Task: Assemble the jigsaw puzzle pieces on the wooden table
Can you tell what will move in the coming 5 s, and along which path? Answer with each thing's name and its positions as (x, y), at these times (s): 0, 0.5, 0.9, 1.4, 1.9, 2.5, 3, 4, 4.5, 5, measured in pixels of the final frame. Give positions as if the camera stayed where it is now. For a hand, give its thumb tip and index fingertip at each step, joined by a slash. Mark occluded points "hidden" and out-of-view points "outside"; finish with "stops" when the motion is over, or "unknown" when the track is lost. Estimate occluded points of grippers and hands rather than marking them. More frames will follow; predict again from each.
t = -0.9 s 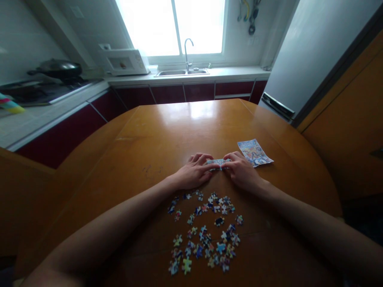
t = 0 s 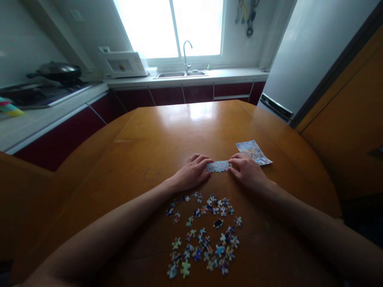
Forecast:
right hand: (230, 167)/(227, 166) (228, 163)/(227, 165) (222, 171)/(218, 170) (222, 171)/(219, 170) (242, 154)/(235, 154) (221, 172)/(215, 169) (239, 158)/(228, 149) (226, 168)/(219, 170) stops

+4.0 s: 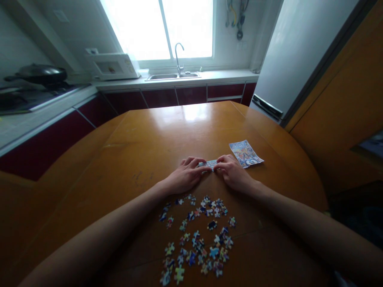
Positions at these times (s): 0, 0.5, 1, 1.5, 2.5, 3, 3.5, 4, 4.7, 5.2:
light blue jigsaw piece: (193, 200) (193, 200) (193, 200) hidden hidden (215, 183) (214, 183) (222, 168) stops
right hand: (219, 169)/(212, 171) (218, 169)/(212, 171) (218, 170)/(212, 169) (198, 208)/(196, 205) (215, 185)/(213, 189) (219, 183)/(218, 184) (218, 183)/(218, 184) (227, 169)/(225, 171) stops

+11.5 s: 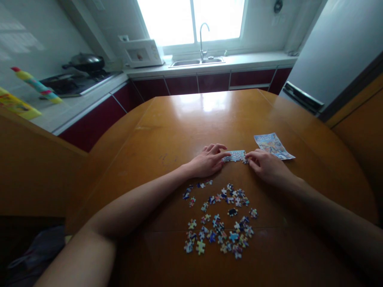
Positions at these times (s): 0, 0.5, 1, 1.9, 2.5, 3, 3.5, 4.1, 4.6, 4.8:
right hand: (249, 160)/(245, 160) (249, 160)/(245, 159) (250, 160)/(245, 159) (249, 159)/(245, 159) (249, 159)/(245, 160) (248, 162)/(243, 161) (245, 166)/(240, 167) (244, 167)/(239, 167) (243, 168)/(240, 169) (243, 172)/(239, 175)

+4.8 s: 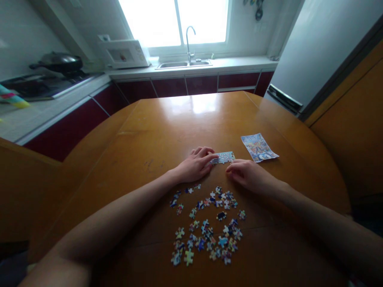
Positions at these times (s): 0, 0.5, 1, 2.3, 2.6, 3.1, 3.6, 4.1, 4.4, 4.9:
dark blue patterned jigsaw piece: (229, 195) (229, 194) (229, 186) (233, 191) (232, 189) (237, 168) (235, 165) stops
right hand: (231, 175)/(227, 178) (234, 193)/(231, 199) (233, 189)/(236, 189) (240, 191)/(237, 194) (240, 189)/(238, 191) (242, 168)/(240, 170) (241, 165)/(238, 167) (239, 167)/(237, 166) stops

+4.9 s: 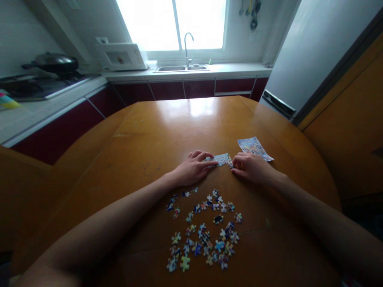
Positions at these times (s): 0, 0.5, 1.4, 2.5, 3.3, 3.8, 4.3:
right hand: (234, 170)/(236, 169) (232, 169)/(235, 167) (238, 164)/(232, 170) (233, 161)/(223, 157) (233, 161)/(224, 158) stops

